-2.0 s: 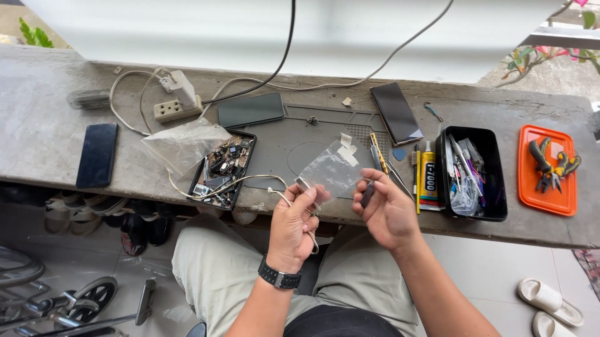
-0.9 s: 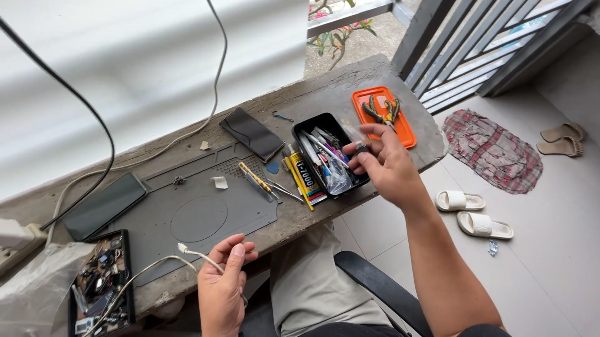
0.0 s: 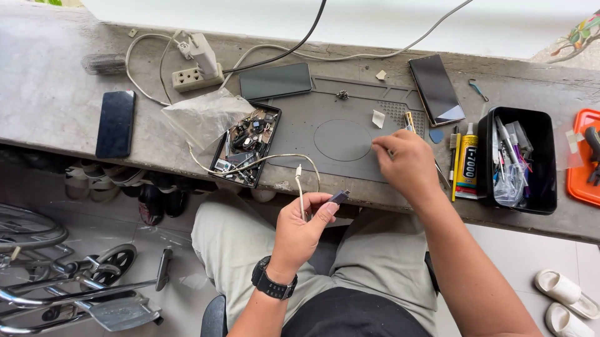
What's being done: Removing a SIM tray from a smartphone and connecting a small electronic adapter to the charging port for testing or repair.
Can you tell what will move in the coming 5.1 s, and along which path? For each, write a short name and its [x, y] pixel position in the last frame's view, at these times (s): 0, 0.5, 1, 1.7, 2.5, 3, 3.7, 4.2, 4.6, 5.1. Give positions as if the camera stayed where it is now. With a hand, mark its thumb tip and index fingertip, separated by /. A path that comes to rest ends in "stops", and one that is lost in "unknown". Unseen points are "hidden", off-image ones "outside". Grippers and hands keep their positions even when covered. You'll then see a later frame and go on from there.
small dark USB tester adapter: [338, 198] [330, 197] [321, 195] [314, 163] [325, 175] [328, 175] [369, 140] [367, 149] stops
white charging cable: [281, 155] [279, 156] [282, 151] [279, 150] [285, 150] [287, 151] [296, 151] [311, 153] stops
smartphone with mint green edges: [276, 81] [276, 81] [276, 81] [276, 81] [276, 81] [276, 81] [292, 79] stops
left hand: [335, 205]/[333, 199] [348, 221]/[356, 220] [313, 209]/[320, 192] [310, 166]/[317, 163] [328, 177]/[327, 176] [335, 177]/[329, 178] [289, 101]/[289, 64] [286, 93]/[287, 69] stops
right hand: [377, 145]/[374, 141] [329, 180]/[315, 164] [371, 172]/[363, 156] [346, 188]/[346, 177] [342, 186]/[346, 170] [339, 192]/[341, 168] [373, 151]/[370, 139] [380, 150]/[367, 154] stops

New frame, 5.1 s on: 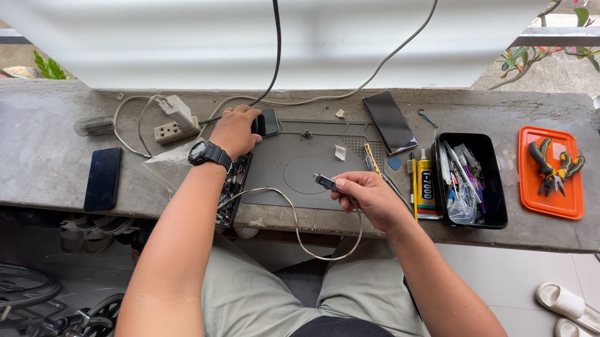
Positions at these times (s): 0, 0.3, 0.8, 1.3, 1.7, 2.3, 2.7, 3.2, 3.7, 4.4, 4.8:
small dark USB tester adapter: [325, 183] [327, 183] [333, 182] [343, 196] [332, 212] [329, 220] [333, 225] [334, 221] [338, 219] [338, 197] [344, 187]
white charging cable: [277, 190] [275, 191] [273, 191] [295, 233] [310, 251] [320, 256] [324, 259] [323, 259] [325, 255] [324, 249] [315, 241]
smartphone with mint green edges: [262, 123] [259, 123] [255, 116] [278, 194] [269, 225] [267, 233] [272, 236] [273, 234] [275, 233] [280, 214] [288, 199]
left hand: [260, 137]/[258, 114] [260, 140]/[254, 108] [263, 122]/[250, 117] [284, 198]/[277, 194] [295, 221]/[292, 231] [303, 191]/[301, 239] [318, 198]/[306, 247] [317, 194]/[306, 243] [324, 192]/[310, 243] [320, 179]/[313, 214] [330, 174]/[320, 194]
right hand: [337, 183]/[328, 186] [338, 184]/[327, 186] [345, 188]/[334, 183] [356, 207]/[345, 192] [349, 210]/[335, 209] [345, 212]/[329, 210] [346, 216]/[332, 215] [340, 226]/[328, 213] [341, 223]/[333, 211] [357, 211]/[359, 177] [339, 221]/[339, 204]

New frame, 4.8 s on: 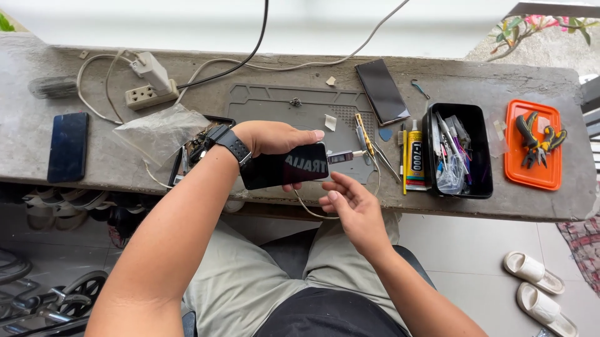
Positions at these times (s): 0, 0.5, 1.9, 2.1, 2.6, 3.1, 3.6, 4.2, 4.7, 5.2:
small dark USB tester adapter: [340, 157] [346, 155] [351, 143] [351, 143] [351, 143] [351, 146] [349, 150] stops
white charging cable: [309, 212] [308, 206] [299, 182] [300, 182] [301, 183] [304, 184] [310, 196] stops
smartphone with mint green edges: [284, 167] [291, 161] [294, 144] stops
left hand: [328, 143]/[314, 164] [317, 115]/[305, 144] [250, 146]/[258, 133] [251, 147]/[259, 133] [250, 148]/[259, 133] [267, 143]/[259, 130] [302, 152]/[286, 142] [301, 154]/[287, 150] [299, 153]/[285, 142] [299, 151]/[284, 138]
right hand: [333, 192]/[332, 176] [329, 172]/[320, 167] [330, 159]/[322, 154] [330, 159]/[322, 155] [331, 160]/[322, 156] [332, 161]/[323, 158] [330, 163]/[321, 159] stops

